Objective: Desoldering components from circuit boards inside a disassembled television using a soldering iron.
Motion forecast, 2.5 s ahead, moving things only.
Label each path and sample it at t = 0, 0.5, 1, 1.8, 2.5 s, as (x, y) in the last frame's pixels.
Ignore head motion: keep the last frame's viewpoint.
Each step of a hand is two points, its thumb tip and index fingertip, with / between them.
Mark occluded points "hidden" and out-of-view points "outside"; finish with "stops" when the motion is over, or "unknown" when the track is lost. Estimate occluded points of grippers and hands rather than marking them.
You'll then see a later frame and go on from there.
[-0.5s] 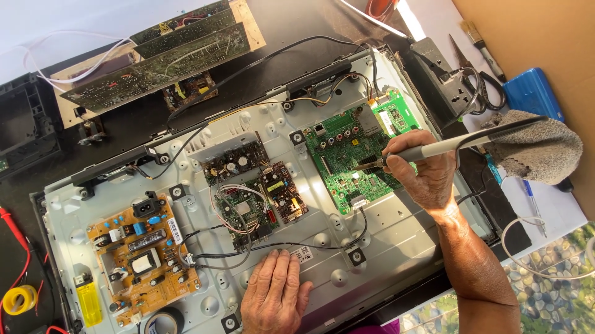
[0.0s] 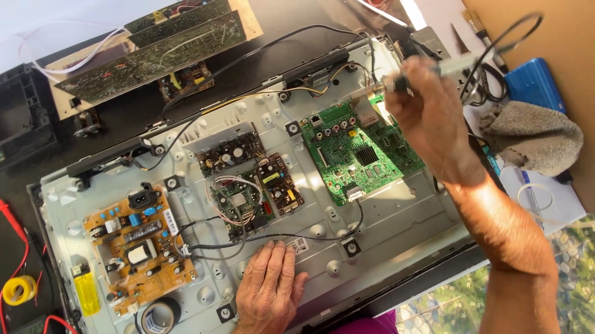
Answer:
gray soldering iron: (430, 72) (420, 128) (424, 141) stops
right hand: (407, 66)/(408, 76) (370, 149)/(369, 140) (374, 156)/(374, 148) stops

